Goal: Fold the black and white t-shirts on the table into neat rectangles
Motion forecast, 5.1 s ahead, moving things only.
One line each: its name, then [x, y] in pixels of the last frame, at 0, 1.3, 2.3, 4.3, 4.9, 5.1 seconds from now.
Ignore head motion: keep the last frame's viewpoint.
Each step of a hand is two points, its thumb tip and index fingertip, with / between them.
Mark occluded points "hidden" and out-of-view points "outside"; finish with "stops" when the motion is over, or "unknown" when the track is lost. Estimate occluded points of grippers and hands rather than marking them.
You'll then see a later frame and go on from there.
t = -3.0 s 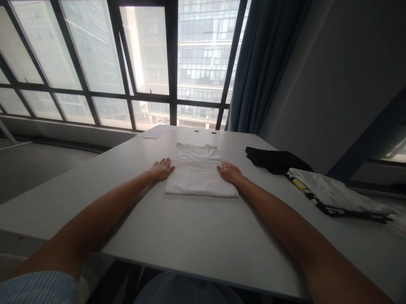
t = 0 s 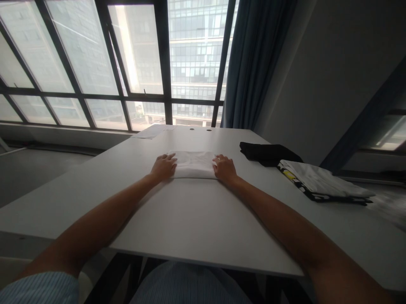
white t-shirt: [194, 165] [194, 165] [195, 173] [197, 173] [217, 156] [221, 148]
left hand: [177, 165]/[179, 160] [181, 173]/[180, 174] [179, 166]/[173, 161] [182, 172]/[180, 164] [188, 170]/[189, 165] [191, 167]/[191, 162]
right hand: [213, 165]/[212, 160] [220, 176]/[215, 175] [204, 160]/[209, 157] unknown

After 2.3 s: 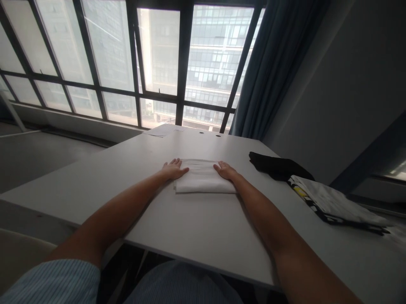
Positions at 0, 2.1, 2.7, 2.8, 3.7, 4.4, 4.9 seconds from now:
white t-shirt: [203, 177] [206, 177] [227, 163] [231, 155] hidden [281, 164] [281, 164]
left hand: [189, 168]/[183, 161] [192, 173]/[189, 166] [198, 173]/[198, 168] [200, 170]/[200, 166] [202, 168]/[202, 164] [201, 168]/[202, 164] [209, 165]/[206, 160]

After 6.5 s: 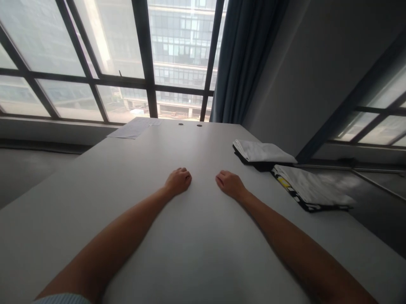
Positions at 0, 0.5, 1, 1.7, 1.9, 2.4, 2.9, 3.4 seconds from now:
off-white t-shirt: [313, 187] [321, 189] [297, 194] [223, 210] [216, 222] [215, 228] [196, 199] [152, 204]
left hand: [191, 178]/[191, 181] [181, 196]/[181, 196] [191, 204]/[190, 186] [175, 183]/[179, 182] [175, 181]/[177, 180] [195, 220]/[190, 212] [131, 179]/[126, 179] [162, 194]/[161, 178]
right hand: [219, 178]/[219, 181] [287, 175]/[299, 184] unknown

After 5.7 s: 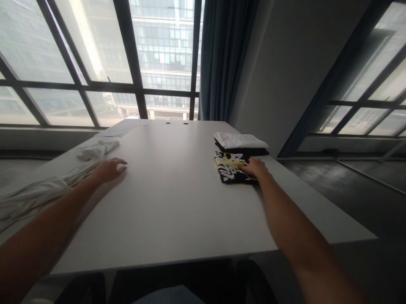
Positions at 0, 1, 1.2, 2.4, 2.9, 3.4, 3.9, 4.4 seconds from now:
black t-shirt with yellow and white print: [236, 167] [169, 159] [170, 160] [143, 211] [95, 193] [53, 178] stops
right hand: [239, 167]/[247, 163] [221, 153]/[220, 154] [219, 153]/[220, 154] [203, 182]/[202, 180] [202, 181]/[201, 179] [206, 172]/[208, 170] [226, 152]/[227, 151] [225, 140]/[224, 135]

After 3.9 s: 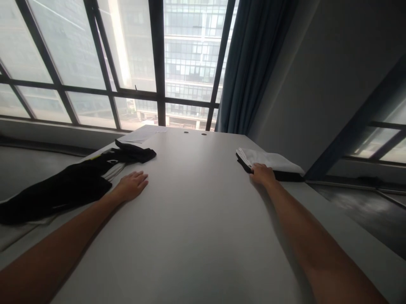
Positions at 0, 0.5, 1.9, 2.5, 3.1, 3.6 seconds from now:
white t-shirt: [270, 161] [268, 160] [200, 211] [206, 203] [186, 202] [187, 205]
left hand: [146, 181]/[147, 176] [145, 181]/[147, 176] [172, 188]/[176, 167] [165, 191]/[170, 192] [186, 203]/[187, 192] [182, 199]/[177, 194]
right hand: [252, 173]/[252, 171] [254, 161]/[252, 155] [226, 202]/[228, 188] [243, 188]/[242, 181] [224, 204]/[224, 197] [246, 180]/[249, 185]

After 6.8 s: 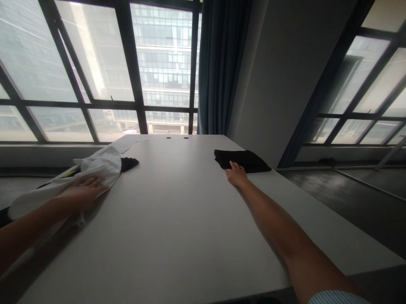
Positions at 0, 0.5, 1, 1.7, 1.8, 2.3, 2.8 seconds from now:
white t-shirt: [82, 177] [76, 186] [60, 205] stops
plain black t-shirt: [242, 160] [241, 160] [208, 160] [185, 208] [187, 212] [192, 205] [191, 187]
right hand: [227, 172]/[226, 173] [228, 167]/[230, 162] [221, 156]/[221, 142] [203, 195]/[195, 190] [192, 220]/[187, 203] [217, 179]/[213, 184] [240, 180]/[240, 174]

